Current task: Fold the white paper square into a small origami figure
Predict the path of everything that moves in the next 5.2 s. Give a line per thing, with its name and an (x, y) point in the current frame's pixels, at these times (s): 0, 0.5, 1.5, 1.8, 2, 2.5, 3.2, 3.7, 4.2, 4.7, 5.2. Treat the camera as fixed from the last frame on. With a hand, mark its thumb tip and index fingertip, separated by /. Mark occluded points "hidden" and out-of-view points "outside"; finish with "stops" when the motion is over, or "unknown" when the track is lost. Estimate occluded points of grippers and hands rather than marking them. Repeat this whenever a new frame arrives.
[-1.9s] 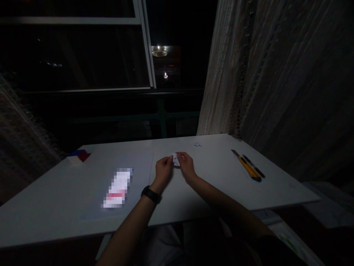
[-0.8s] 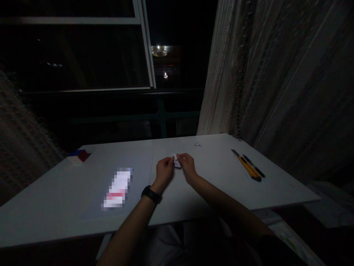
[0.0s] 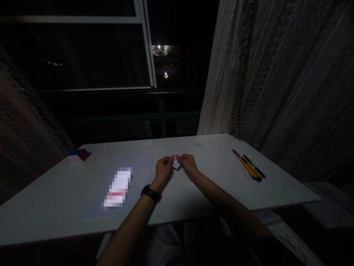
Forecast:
left hand: (174, 157)/(175, 162) (177, 159)/(175, 156) (175, 158)/(177, 157) (179, 160)/(177, 155) (179, 160)/(177, 155) (179, 162)/(175, 156) (180, 164)/(176, 157) (181, 165)/(176, 156) (181, 165)/(176, 159) (180, 165)/(174, 159) (178, 161)/(174, 156)
right hand: (175, 155)/(178, 161) (176, 154)/(177, 159) (176, 156)/(178, 158) (176, 155)/(180, 160) (177, 155)/(179, 159) (176, 156)/(177, 160) (174, 160)/(179, 162) (176, 158)/(178, 159) (175, 159)/(177, 154) (176, 157)/(176, 153) (178, 155)/(178, 151)

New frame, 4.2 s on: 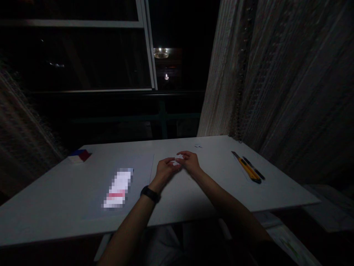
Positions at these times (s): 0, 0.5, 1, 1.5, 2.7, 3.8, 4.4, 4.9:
left hand: (182, 167)/(177, 160) (180, 166)/(174, 160) (179, 162)/(174, 157) (173, 156)/(167, 152) (175, 158)/(173, 156) (175, 160)/(171, 160) (180, 160)/(178, 156) (174, 158)/(173, 158)
right hand: (175, 160)/(177, 155) (176, 158)/(177, 155) (178, 156)/(179, 153) (173, 167)/(174, 160) (177, 157)/(177, 159) (172, 165)/(174, 167) (180, 162)/(180, 161) (173, 166)/(174, 161)

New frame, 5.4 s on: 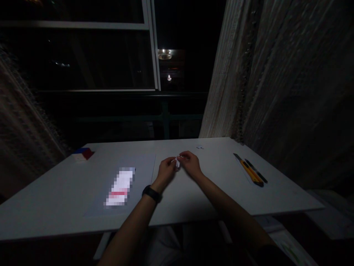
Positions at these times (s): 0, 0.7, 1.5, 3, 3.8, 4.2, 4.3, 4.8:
left hand: (177, 160)/(178, 159) (179, 160)/(172, 153) (175, 157)/(171, 154) (175, 158)/(174, 156) (179, 160)/(177, 157) (179, 160)/(179, 159) (180, 161)/(180, 159) (182, 164)/(180, 163)

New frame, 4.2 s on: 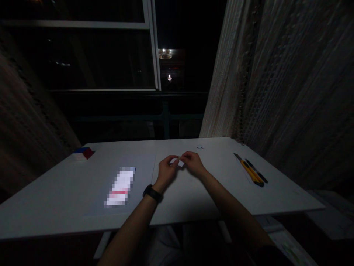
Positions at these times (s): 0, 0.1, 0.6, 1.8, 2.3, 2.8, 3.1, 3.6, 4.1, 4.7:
left hand: (180, 160)/(179, 158) (180, 161)/(180, 159) (182, 164)/(180, 163) (180, 163)/(178, 162) (181, 165)/(178, 161) (180, 166)/(179, 167) (180, 163)/(177, 165) (180, 161)/(177, 160) (176, 158)/(175, 163) (177, 158)/(175, 164)

